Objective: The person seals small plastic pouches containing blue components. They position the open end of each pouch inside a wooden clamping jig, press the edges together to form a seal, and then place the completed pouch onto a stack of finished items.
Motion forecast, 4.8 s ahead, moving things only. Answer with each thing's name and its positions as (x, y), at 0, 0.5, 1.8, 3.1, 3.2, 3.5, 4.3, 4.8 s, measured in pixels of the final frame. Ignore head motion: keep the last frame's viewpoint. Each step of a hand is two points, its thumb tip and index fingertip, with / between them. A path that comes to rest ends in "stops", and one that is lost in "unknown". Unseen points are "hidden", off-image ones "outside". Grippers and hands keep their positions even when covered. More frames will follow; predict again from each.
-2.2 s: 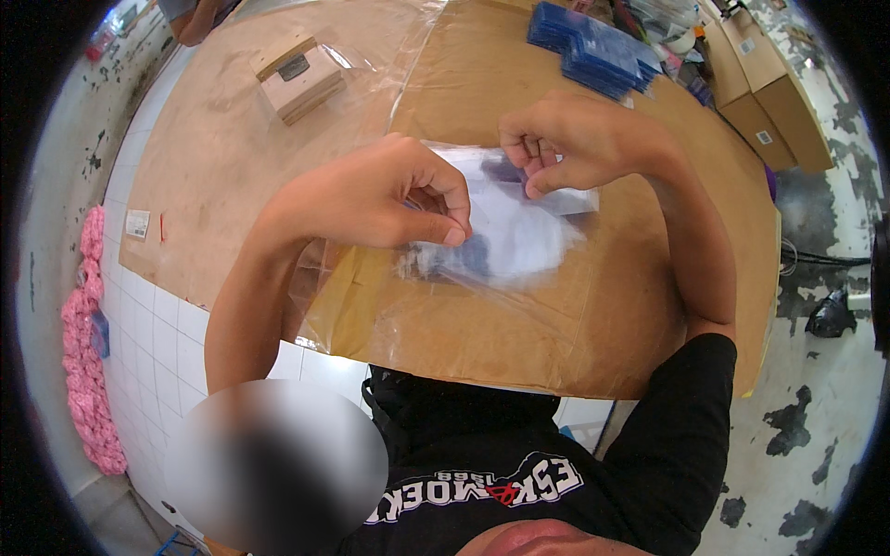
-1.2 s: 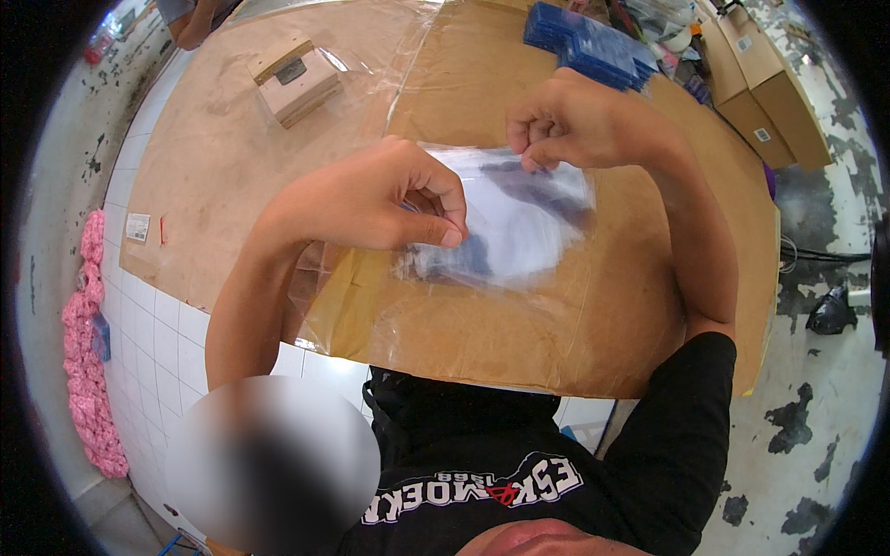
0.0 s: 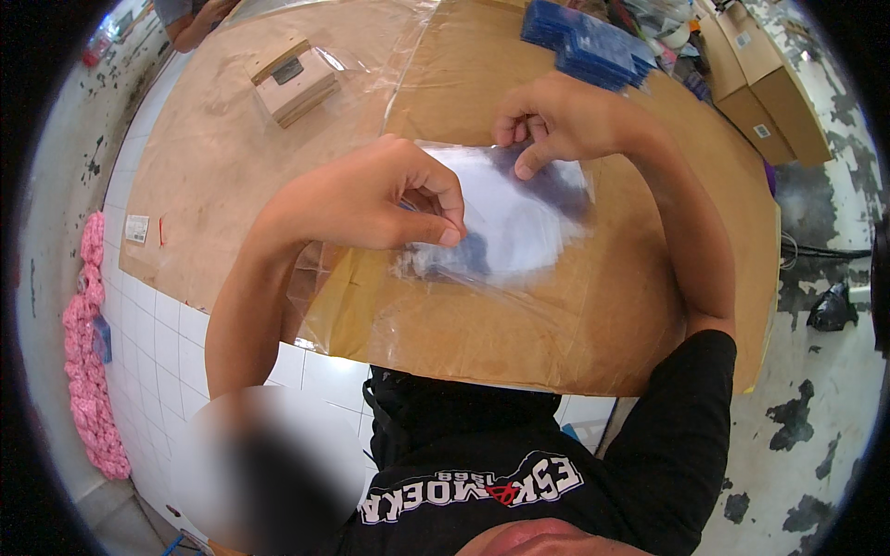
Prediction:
left hand: (456, 240)/(449, 233) (453, 240)/(449, 232) (416, 153)/(399, 165) (443, 112)/(437, 100) (443, 112)/(437, 100) (438, 123)/(435, 113) stops
right hand: (523, 173)/(512, 144) (513, 130)/(519, 126) (533, 145)/(529, 142) (516, 106)/(502, 103) (521, 107)/(506, 106) (545, 121)/(523, 121) (532, 106)/(521, 89) (523, 98)/(520, 91)

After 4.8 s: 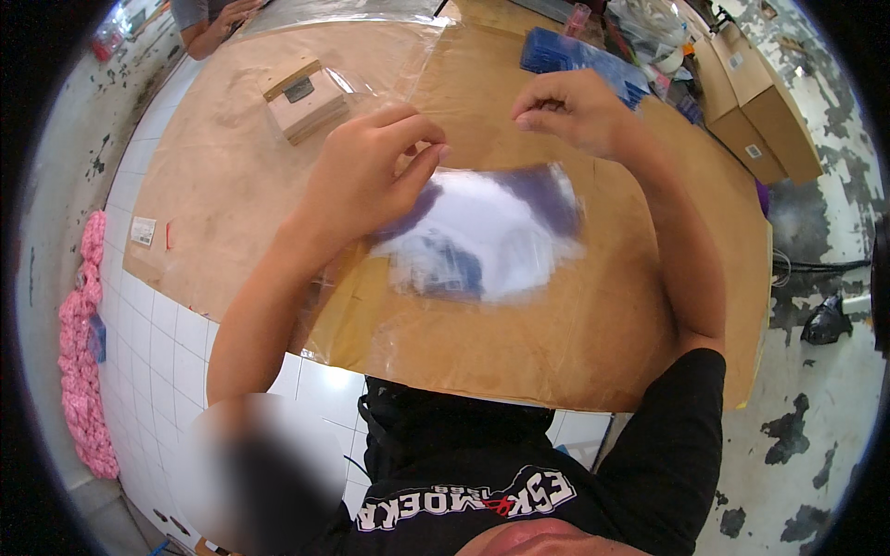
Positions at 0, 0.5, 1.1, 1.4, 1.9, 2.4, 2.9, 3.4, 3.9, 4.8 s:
left hand: (439, 147)/(435, 143) (440, 154)/(435, 148) (437, 155)/(435, 148) (465, 172)/(459, 135) (441, 174)/(443, 146) (431, 164)/(437, 163) (392, 427)/(397, 430) (339, 388)/(344, 388) (391, 438)/(395, 435) (486, 275)/(488, 265)
right hand: (520, 125)/(518, 118) (508, 143)/(501, 135) (510, 134)/(509, 128) (467, 163)/(470, 169) (461, 169)/(456, 178) (451, 174)/(443, 174) (656, 183)/(628, 160) (691, 126)/(674, 119) (617, 79)/(614, 57) (599, 90)/(600, 78)

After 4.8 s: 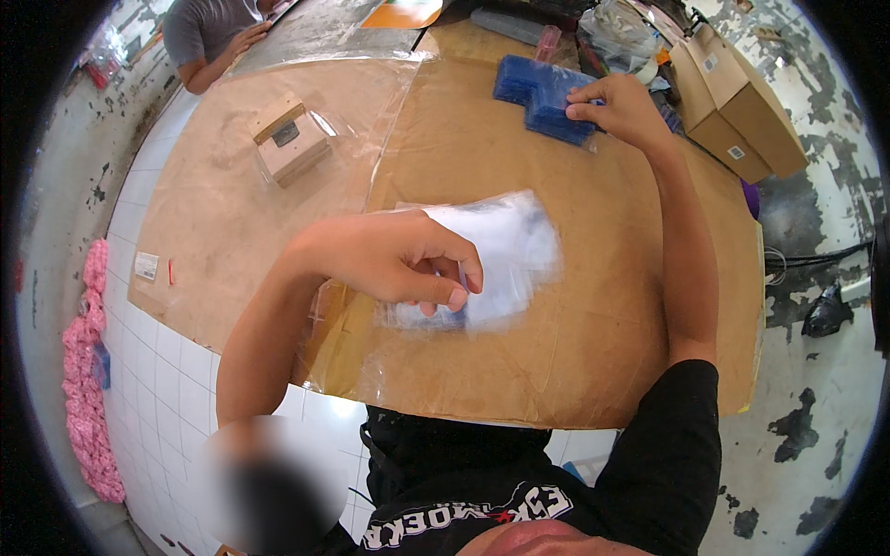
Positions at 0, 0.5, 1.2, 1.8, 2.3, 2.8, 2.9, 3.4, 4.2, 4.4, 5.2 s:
right hand: (571, 111)/(572, 98) (575, 113)/(576, 98) (592, 87)/(585, 80) (523, 129)/(521, 97) (562, 106)/(550, 92) (555, 104)/(549, 96) (557, 104)/(551, 97) (556, 102)/(548, 95) (563, 93)/(550, 79) (572, 86)/(563, 76) (567, 100)/(557, 94)

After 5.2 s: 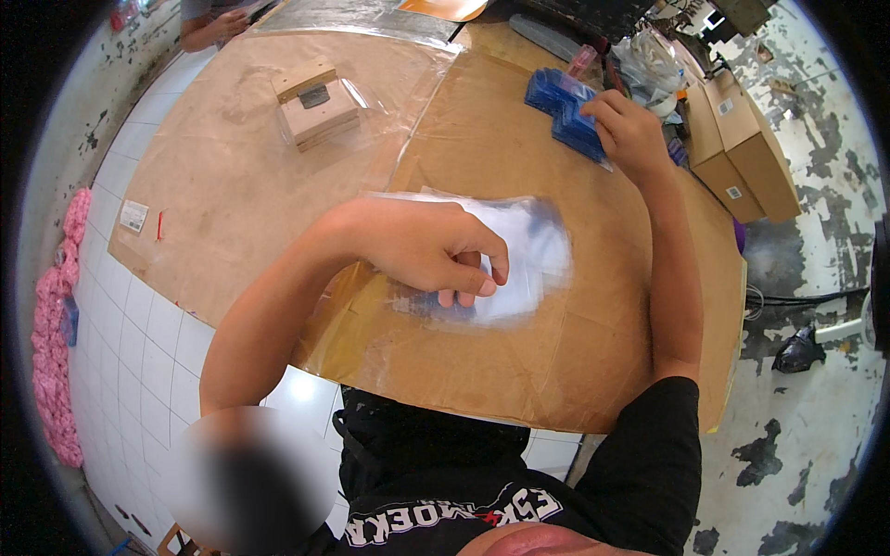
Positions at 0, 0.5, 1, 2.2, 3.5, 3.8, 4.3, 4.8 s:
clear rigid plastic sheet: (577, 95) (579, 95) (580, 96) (625, 83) (460, 363) (451, 333) (451, 334) (351, 327)
left hand: (486, 290)/(487, 283) (488, 290)/(488, 283) (488, 286)/(491, 288) (556, 158)/(581, 124) (493, 381)/(462, 288) (489, 350)/(440, 250) (490, 350)/(447, 257) (336, 348)/(272, 257)
right hand: (595, 118)/(588, 111) (591, 125)/(586, 117) (596, 122)/(587, 114) (639, 85)/(640, 76) (465, 336)/(439, 305) (473, 349)/(448, 321) (468, 339)/(465, 327) (628, 108)/(597, 120)

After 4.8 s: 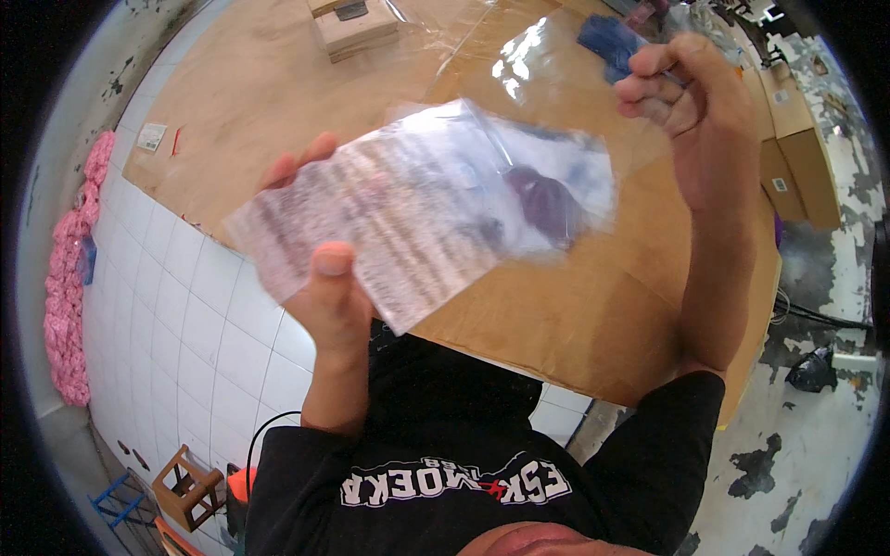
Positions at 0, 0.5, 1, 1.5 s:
clear rigid plastic sheet: (364, 229) (345, 237) (511, 264) (515, 267)
clear protective film: (656, 69) (499, 157) hidden hidden
left hand: (340, 243)/(287, 151) (342, 263)/(268, 157) (542, 289)/(509, 183) (547, 289)/(516, 191)
right hand: (695, 49)/(662, 54) (561, 155)/(561, 149) (520, 293)/(505, 257) (519, 279)/(510, 251)

